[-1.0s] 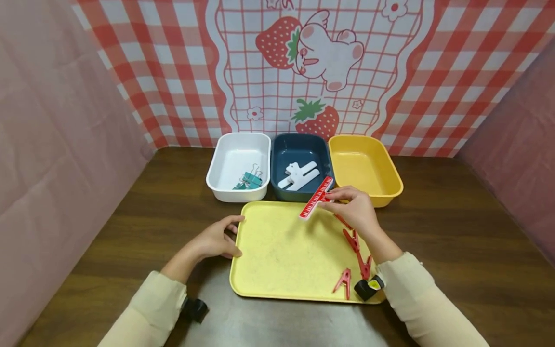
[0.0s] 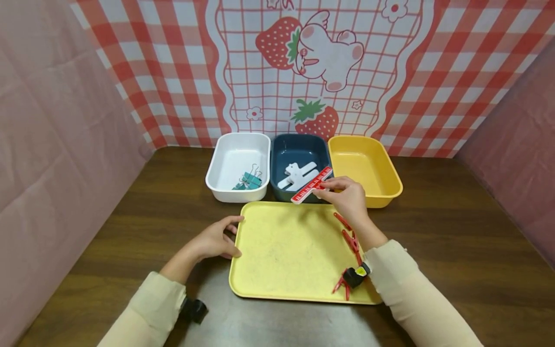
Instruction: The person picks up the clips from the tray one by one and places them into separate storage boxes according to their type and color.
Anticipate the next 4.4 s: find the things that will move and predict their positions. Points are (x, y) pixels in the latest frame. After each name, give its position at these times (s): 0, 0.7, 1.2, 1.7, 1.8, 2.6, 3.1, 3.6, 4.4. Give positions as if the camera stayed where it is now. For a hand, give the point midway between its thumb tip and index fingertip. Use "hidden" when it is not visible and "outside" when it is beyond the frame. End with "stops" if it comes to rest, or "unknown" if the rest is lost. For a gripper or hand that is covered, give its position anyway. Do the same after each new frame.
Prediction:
red and white bag clip: (312, 185) (310, 178) (308, 174) (306, 172) (307, 171) (305, 167) (301, 176) stops
right hand: (322, 187) (318, 180) (317, 177) (313, 174) (314, 174) (312, 169) (316, 161) (319, 159) (325, 164)

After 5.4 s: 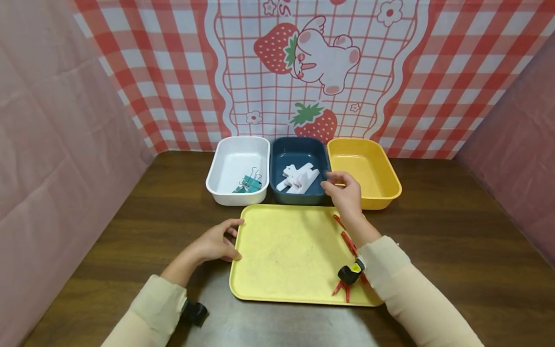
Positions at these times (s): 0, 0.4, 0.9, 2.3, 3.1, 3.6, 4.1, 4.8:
red clothespin: (339, 222) (339, 222) (339, 222) (339, 222) (341, 221) (340, 220) (340, 219) (346, 210)
right hand: (329, 178) (331, 183) (339, 190) (347, 209) (342, 217) (342, 214) (343, 211) (349, 203)

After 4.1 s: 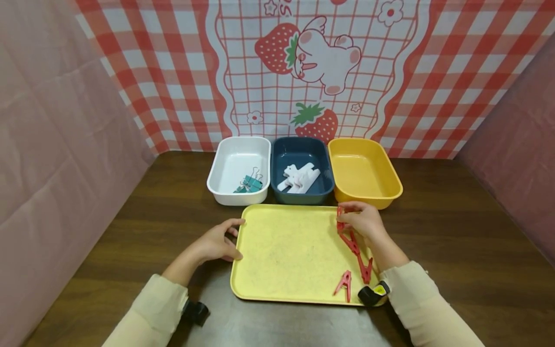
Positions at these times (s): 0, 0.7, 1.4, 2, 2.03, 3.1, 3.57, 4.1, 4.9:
red clothespin: (341, 219) (347, 210) (356, 200) (361, 194) (361, 193) (365, 186) (365, 181) (364, 177) (361, 173)
right hand: (343, 211) (349, 203) (360, 193) (365, 187) (365, 187) (371, 179) (371, 175) (370, 171) (367, 167)

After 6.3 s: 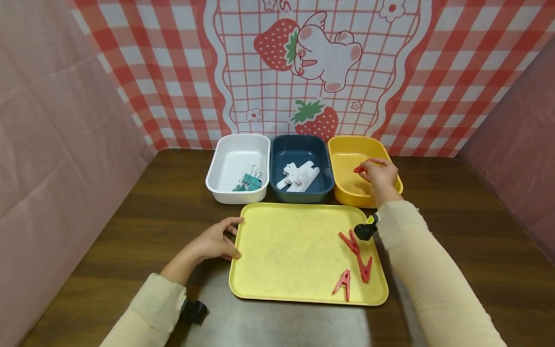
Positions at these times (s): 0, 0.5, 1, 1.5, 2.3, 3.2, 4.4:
red clothespin: (361, 168) (345, 175) stops
right hand: (372, 161) (375, 159) (373, 160) (374, 161) (371, 173) (367, 191) (355, 222)

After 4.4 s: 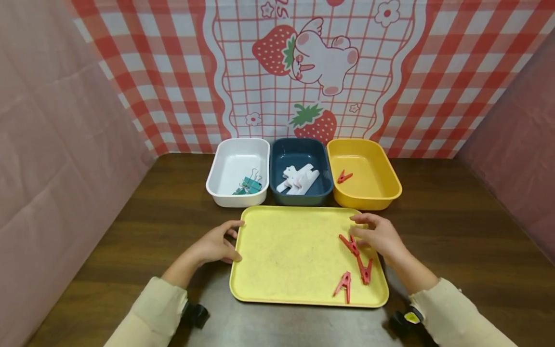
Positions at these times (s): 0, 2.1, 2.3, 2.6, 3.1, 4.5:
red clothespin: (350, 245) (348, 240) (348, 237) (350, 235) (353, 226) (362, 201)
right hand: (354, 224) (349, 230) (350, 229) (352, 227) (357, 219) (366, 194)

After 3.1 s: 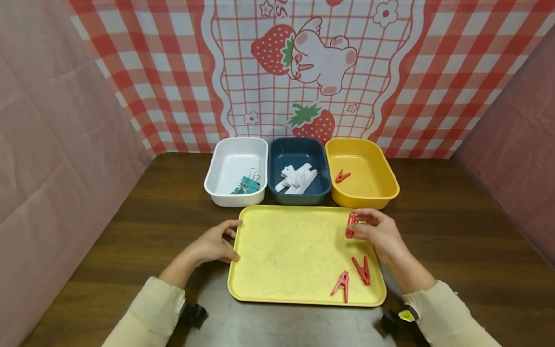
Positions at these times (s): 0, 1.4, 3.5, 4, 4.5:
red clothespin: (351, 226) (360, 201) (354, 175) (352, 172) (360, 177)
right hand: (355, 218) (364, 194) (361, 168) (361, 164) (364, 161)

